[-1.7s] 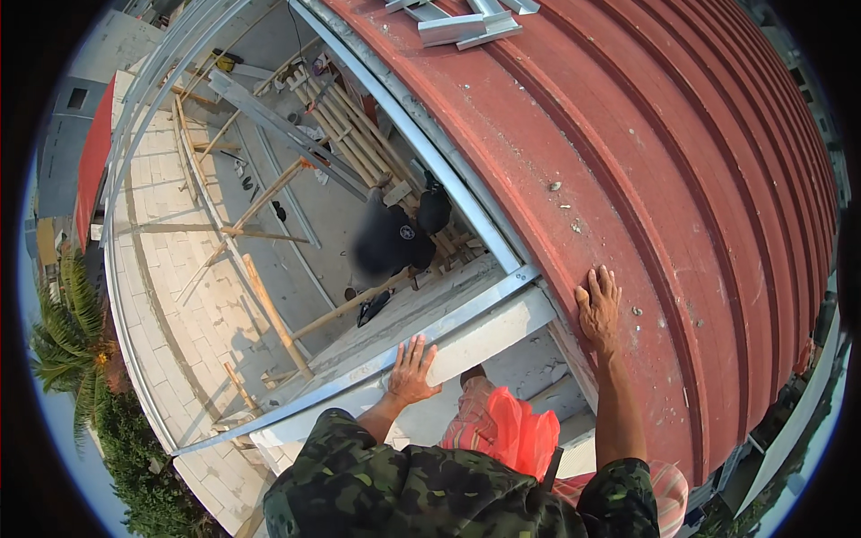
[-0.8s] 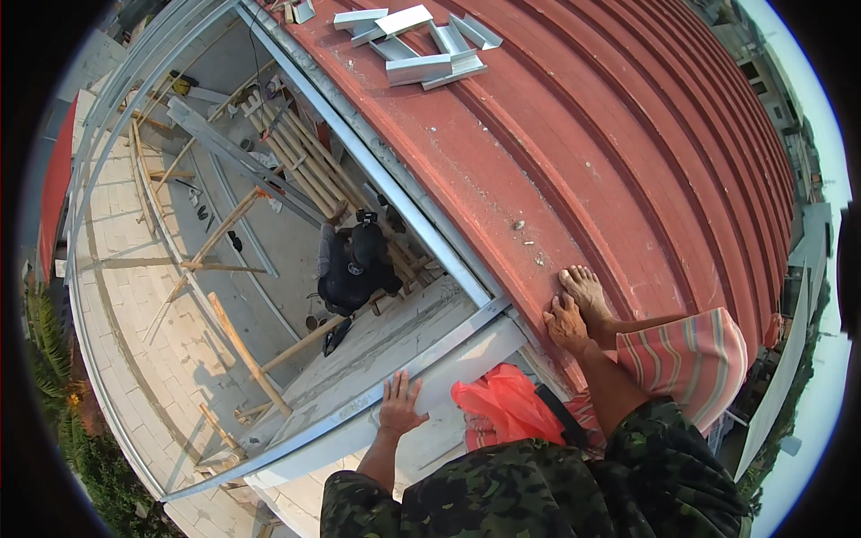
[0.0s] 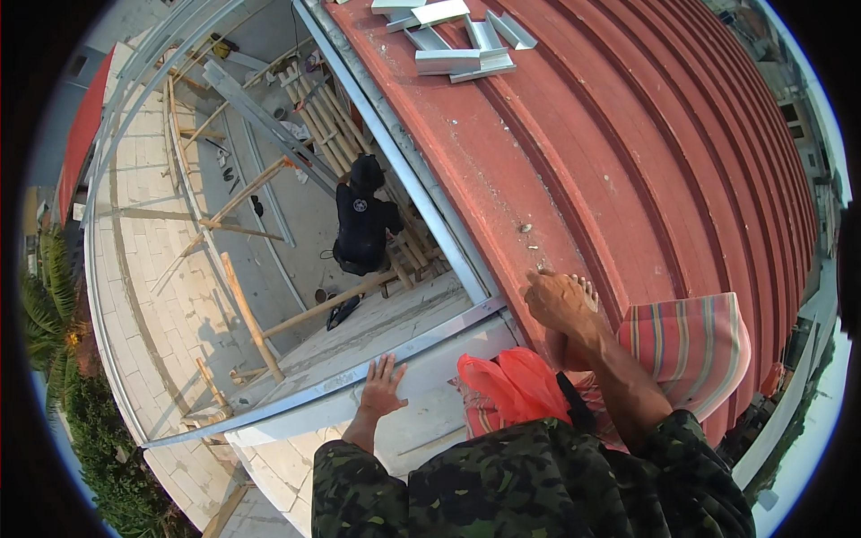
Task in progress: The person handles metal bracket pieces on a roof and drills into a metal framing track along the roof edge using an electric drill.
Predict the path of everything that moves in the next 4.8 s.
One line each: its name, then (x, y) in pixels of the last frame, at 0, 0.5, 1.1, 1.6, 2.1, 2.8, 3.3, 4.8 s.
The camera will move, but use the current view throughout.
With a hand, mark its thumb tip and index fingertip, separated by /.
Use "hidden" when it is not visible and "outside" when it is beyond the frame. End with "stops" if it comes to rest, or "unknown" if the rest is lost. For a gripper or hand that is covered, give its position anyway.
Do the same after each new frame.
left hand: (406, 403)/(405, 365) (456, 336)/(419, 310) (501, 294)/(457, 291) (498, 308)/(455, 301) (454, 253)/(417, 261) (435, 46)/(410, 44) (270, 112)/(255, 125) outside/(229, 29)
right hand: (539, 299)/(552, 276) (713, 191)/(709, 181) (617, 162)/(632, 146) (609, 178)/(623, 154) (607, 178)/(621, 157) (610, 190)/(624, 167) (697, 86)/(710, 87) outside

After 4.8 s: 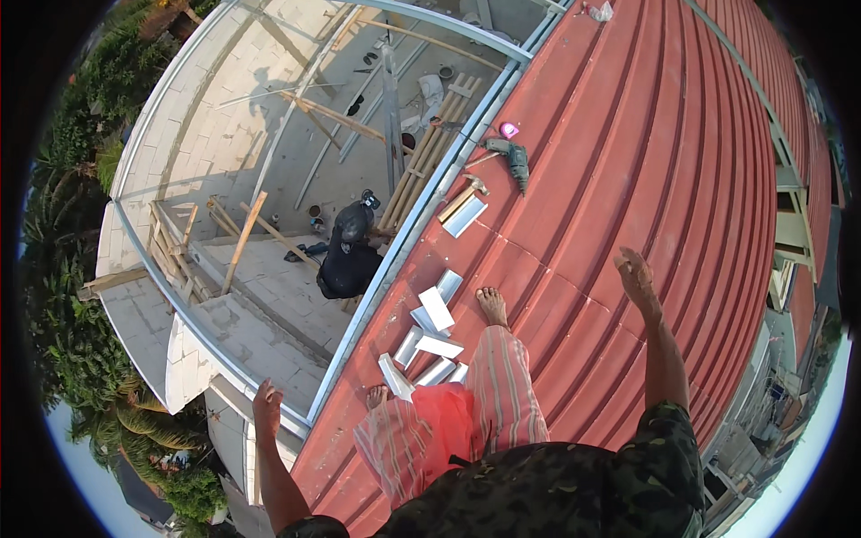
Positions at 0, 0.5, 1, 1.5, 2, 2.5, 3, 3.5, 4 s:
left hand: (280, 393)/(267, 379) (345, 373)/(329, 357) (365, 416)/(346, 405) (353, 394)/(334, 383) (409, 406)/(393, 398) (423, 407)/(409, 399) (411, 409)/(400, 400) (387, 415)/(376, 402) (389, 405)/(378, 395)
right hand: (618, 263)/(624, 252) (614, 311)/(617, 301) (614, 266)/(617, 257) (624, 286)/(628, 280) (615, 275)/(617, 268) (592, 277)/(592, 268) (579, 272)/(580, 262) (574, 263)/(578, 251) (604, 228)/(604, 216)

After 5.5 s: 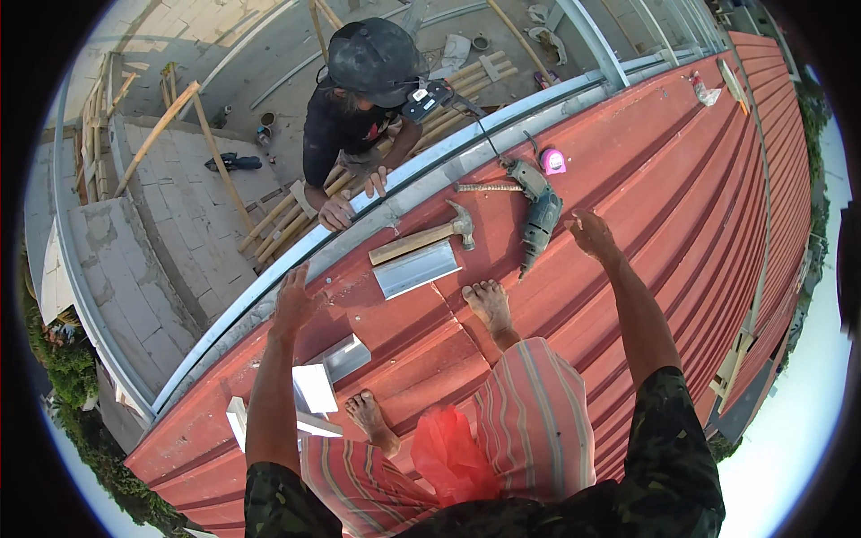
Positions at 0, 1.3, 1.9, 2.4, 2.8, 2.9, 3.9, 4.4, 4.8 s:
short silver metal channel bracket: (416, 269) (400, 273) (417, 274) (481, 207) (489, 190) (494, 181) (665, 206) (696, 220) (676, 193)
left hand: (326, 296)/(306, 263) (348, 290)/(321, 248) (352, 291)/(322, 249) (351, 293)/(319, 250) (351, 296)/(322, 253) (353, 294)/(324, 250) (339, 262)/(333, 235) (363, 273)/(338, 234) (362, 276)/(337, 237)
right hand: (568, 225)/(571, 212) (427, 269)/(417, 252) (443, 294)/(427, 268) (488, 229)/(488, 194) (494, 213)/(496, 182) (493, 201)/(499, 171) (675, 195)/(660, 191) (703, 211)/(694, 201) (690, 187)/(682, 176)

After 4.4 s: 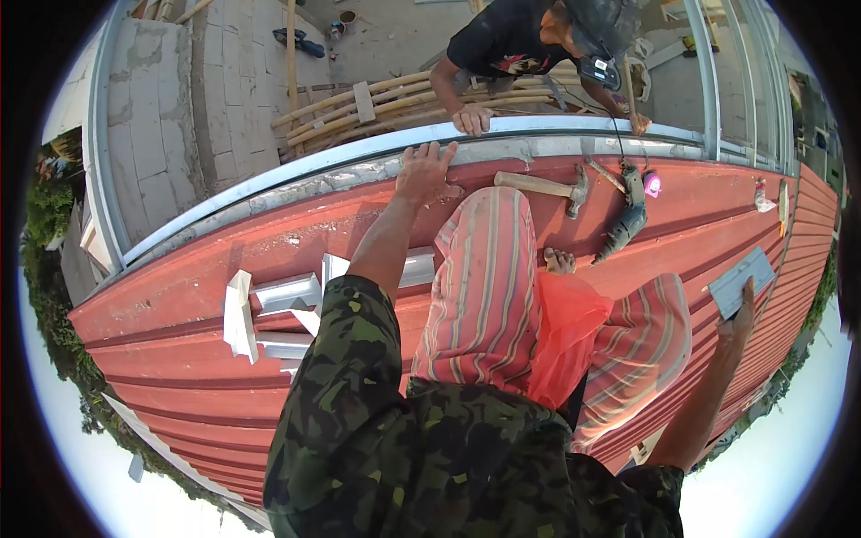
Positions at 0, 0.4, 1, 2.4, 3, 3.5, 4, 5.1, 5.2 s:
short silver metal channel bracket: (741, 281) (742, 254) (753, 263) (768, 299) (761, 278) (725, 214) (665, 179) (541, 101) (534, 103)
left hand: (455, 194)/(449, 145) (451, 197)/(447, 148) (442, 268)/(425, 235) (393, 218)/(359, 172) (387, 208)/(371, 173) (384, 209)/(367, 175) (380, 214)/(351, 182) (561, 110)/(552, 100) (550, 107)/(543, 96)
right hand: (748, 277)/(741, 268) (752, 256)/(745, 246) (765, 272)/(761, 262) (774, 306)/(772, 300) (758, 294)/(771, 281) (722, 231)/(735, 212) (669, 177)/(669, 180) (571, 139)/(574, 128) (584, 166)/(587, 154)

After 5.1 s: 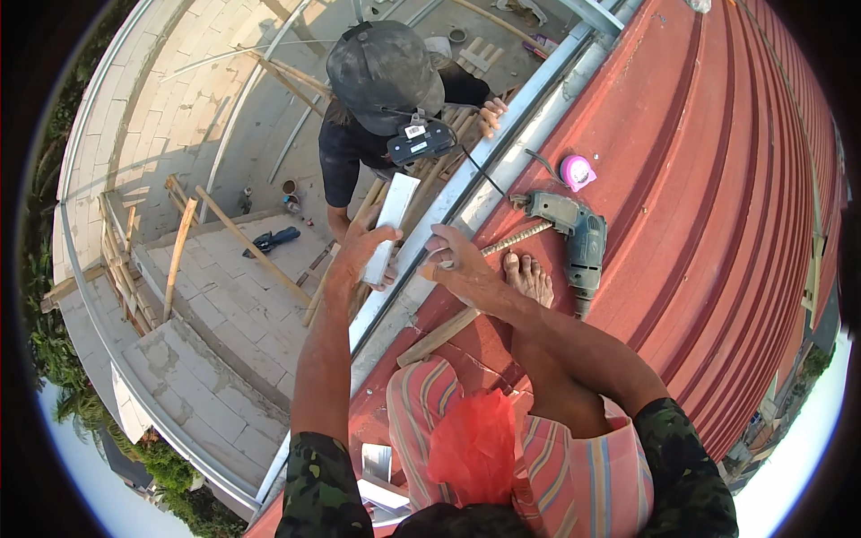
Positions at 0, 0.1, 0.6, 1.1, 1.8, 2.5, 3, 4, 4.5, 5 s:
short silver metal channel bracket: (390, 226) (396, 224) (411, 197) (422, 208) (433, 223) (432, 227) (422, 228) (430, 219) stops
dark green corded electric drill: (583, 239) (583, 239) (583, 239) (583, 239) (583, 239) (583, 239) (580, 246) (583, 242) (590, 237) (624, 222)
left hand: (399, 235)/(398, 214) (397, 230)/(396, 208) (417, 202)/(416, 178) (430, 209)/(422, 192) (448, 231)/(435, 204) (443, 212)/(432, 214) (406, 224)/(401, 208) (567, 202)/(556, 209) (548, 189)/(550, 202) (543, 210)/(559, 211)
right hand: (422, 270)/(431, 232) (461, 278)/(470, 239) (503, 291)/(506, 257) (517, 296)/(515, 267) (522, 284)/(520, 257) (540, 253)/(542, 233) (557, 238)/(569, 195) (564, 233)/(581, 191) (565, 221)/(579, 193) (612, 177)/(618, 178)

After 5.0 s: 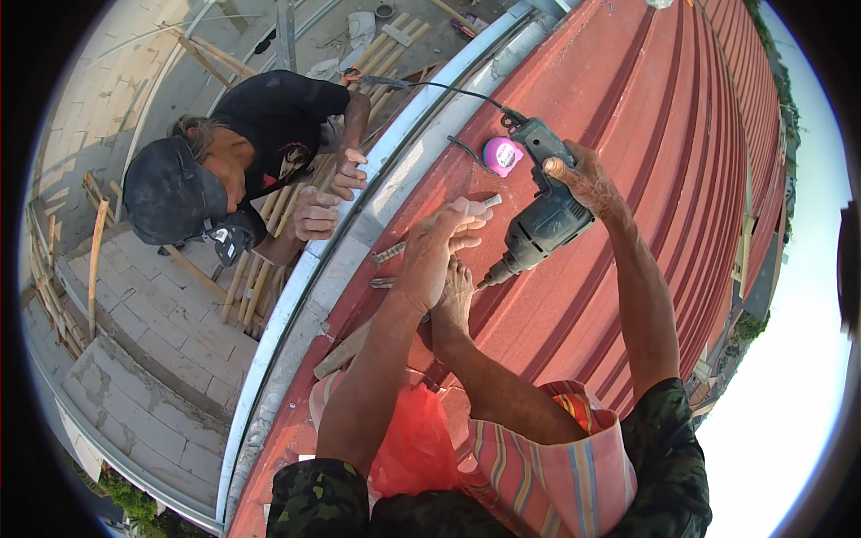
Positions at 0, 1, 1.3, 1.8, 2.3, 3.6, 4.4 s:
dark green corded electric drill: (554, 213) (549, 270) (512, 182) (522, 180) (526, 213) (422, 184) (384, 193)
left hand: (462, 203)/(480, 201) (573, 331)/(578, 216) (578, 101)/(540, 98) (479, 82)/(481, 115) (466, 159)/(498, 170) (305, 226)/(299, 216) (350, 219)/(338, 209)
right hand: (543, 165)/(548, 164) (509, 224)/(467, 244) (481, 249)/(467, 232) (526, 258)/(509, 196) (564, 294)/(547, 244) (476, 233)/(471, 214) (431, 232)/(443, 223)

